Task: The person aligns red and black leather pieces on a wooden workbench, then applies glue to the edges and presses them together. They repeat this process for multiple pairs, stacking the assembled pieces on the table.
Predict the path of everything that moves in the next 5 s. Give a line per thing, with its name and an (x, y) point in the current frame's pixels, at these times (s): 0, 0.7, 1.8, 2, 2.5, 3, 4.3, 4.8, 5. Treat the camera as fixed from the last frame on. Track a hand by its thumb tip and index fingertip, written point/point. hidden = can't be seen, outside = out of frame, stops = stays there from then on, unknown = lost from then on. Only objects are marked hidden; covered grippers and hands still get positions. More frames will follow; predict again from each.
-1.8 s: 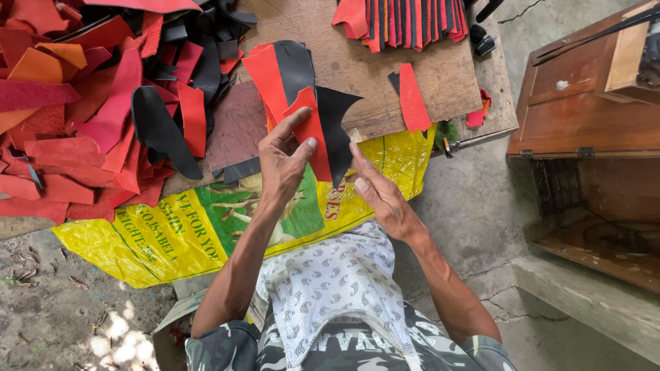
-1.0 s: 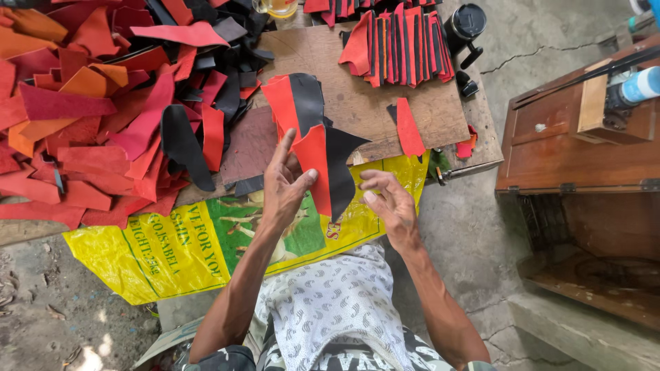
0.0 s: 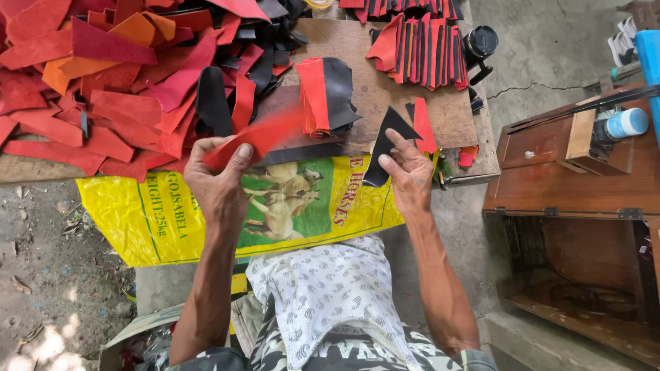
red tapered leather piece: (258, 139) (345, 147) (375, 97) (376, 74) (382, 69) (383, 76) (284, 114) stops
black pointed leather piece: (387, 144) (371, 140) (400, 91) (405, 71) (409, 58) (410, 68) (388, 94) stops
clear glue jar with handle: (320, 3) (320, 3) (320, 3) (320, 3) (320, 3) (320, 3) outside outside outside
left hand: (257, 153)/(242, 149) (345, 173)/(347, 140) (385, 101)/(391, 59) (394, 78)/(391, 33) (394, 74)/(395, 21) (394, 83)/(399, 25) outside outside outside
right hand: (378, 161)/(388, 132) (372, 176)/(378, 122) (403, 110)/(415, 54) (410, 90)/(424, 29) (414, 76)/(431, 9) (417, 86)/(433, 21) outside outside outside

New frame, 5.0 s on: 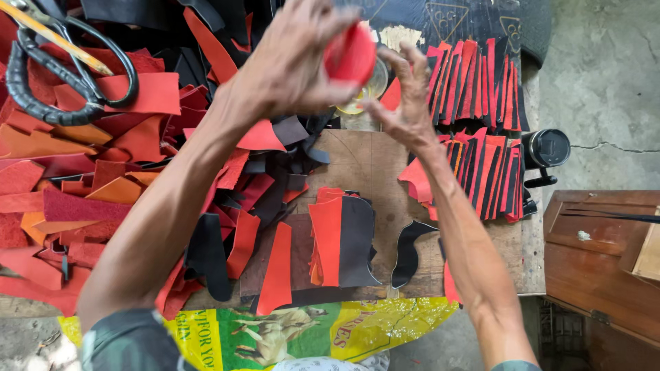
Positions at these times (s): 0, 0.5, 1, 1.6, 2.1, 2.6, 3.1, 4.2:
red tapered leather piece: (276, 271) (276, 271) (276, 271) (276, 271) (276, 271) (276, 271) (281, 261) (349, 322)
round red lid: (350, 57) (329, 150) (322, 150) stops
left hand: (359, 88)/(361, 6) (311, 178)/(333, 136) (256, 200)/(273, 176) (264, 235)/(268, 218) (247, 253)/(257, 234) (262, 280)/(257, 258) (286, 292)/(264, 263) outside/(353, 327)
right hand: (358, 106)/(383, 52) (356, 88)/(364, 95) (357, 84)/(374, 100) (374, 63)/(354, 80) (383, 48)/(363, 75) (375, 58)/(342, 79) (481, 164)/(438, 150) (373, 353)/(380, 322)

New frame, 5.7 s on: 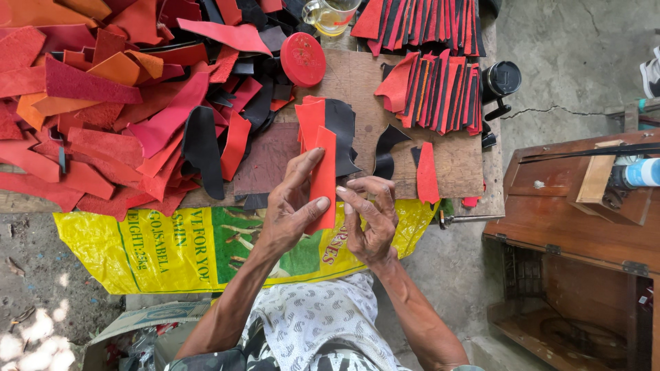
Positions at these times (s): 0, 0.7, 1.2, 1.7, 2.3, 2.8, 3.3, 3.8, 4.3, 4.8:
red tapered leather piece: (324, 179) (317, 175) (315, 174) (314, 171) (308, 168) (318, 180) stops
left hand: (329, 203)/(319, 152) (328, 203)/(306, 143) (328, 203)/(304, 141) (328, 201)/(302, 139) (324, 197)/(296, 136) (328, 210)/(312, 145) stops
right hand: (348, 201)/(340, 189) (354, 214)/(347, 197) (349, 221)/(335, 194) (348, 226)/(338, 198) (347, 229)/(335, 204) (344, 215)/(334, 191) (358, 205)/(339, 190) (373, 216)/(349, 189) (365, 220)/(341, 193) (363, 230)/(337, 204)

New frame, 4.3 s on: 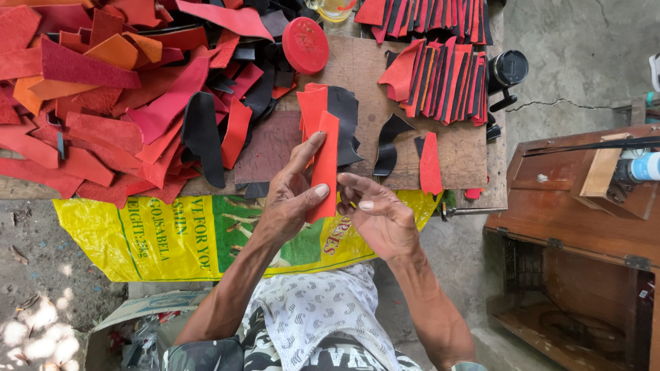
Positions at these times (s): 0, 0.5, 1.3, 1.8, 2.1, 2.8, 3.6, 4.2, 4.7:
red tapered leather piece: (325, 167) (322, 163) (322, 167) (318, 165) (315, 165) (302, 163) (280, 130) (274, 131) (256, 130)
clear glue jar with handle: (335, 6) (335, 6) (335, 6) (335, 6) (335, 6) (335, 6) outside outside outside
left hand: (329, 191)/(322, 135) (328, 188)/(318, 132) (326, 192)/(316, 134) (323, 188)/(315, 132) (318, 188)/(313, 132) (299, 176)/(305, 134) (275, 139)/(279, 108) (269, 139)/(271, 110) (252, 139)/(254, 109)
right hand: (368, 206)/(345, 179) (366, 216)/(340, 190) (354, 219)/(342, 189) (355, 210)/(336, 184) (357, 218)/(336, 203) (390, 35)/(379, 14) outside outside outside

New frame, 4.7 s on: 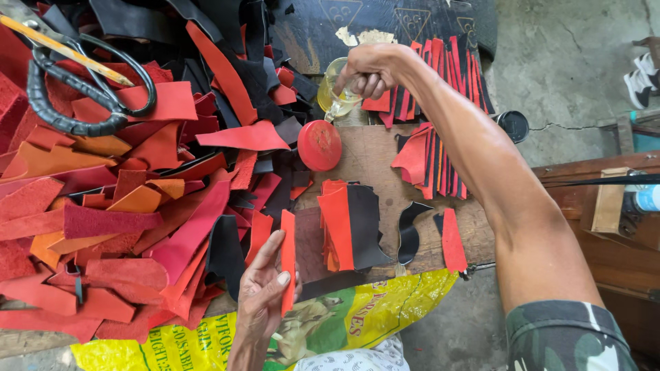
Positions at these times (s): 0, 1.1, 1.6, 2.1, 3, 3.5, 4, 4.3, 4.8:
red tapered leather piece: (288, 261) (298, 269) (321, 270) (369, 308) (373, 323) (374, 331) (380, 337) (374, 334) (367, 332)
left hand: (287, 276)/(282, 233) (299, 287)/(291, 239) (322, 294)/(313, 238) (373, 339)/(364, 266) (378, 354)/(366, 280) (381, 360)/(367, 286) (384, 369)/(374, 291) (379, 364)/(366, 287) (379, 365)/(357, 284)
right hand: (352, 81)/(337, 95) (347, 90)/(334, 92) (387, 186)/(374, 174) (381, 292)/(387, 261) (397, 321)/(388, 309) (401, 338)/(392, 340) (404, 311)/(402, 293) (398, 325)/(390, 312) (404, 356)/(396, 358)

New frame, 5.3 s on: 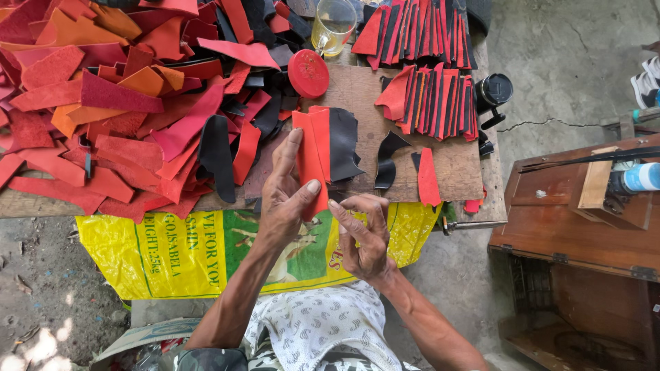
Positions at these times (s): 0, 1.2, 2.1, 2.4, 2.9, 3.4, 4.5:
red tapered leather piece: (310, 165) (281, 181) stops
black pointed leather piece: (387, 159) (377, 181) (341, 189) stops
left hand: (322, 186)/(298, 131) (365, 208)/(360, 179) (348, 210)/(340, 153) (351, 209)/(343, 156) (345, 207)/(342, 166) stops
right hand: (346, 221)/(332, 205) (397, 191)/(435, 166) (360, 200)/(352, 172) (369, 202)/(357, 182) stops

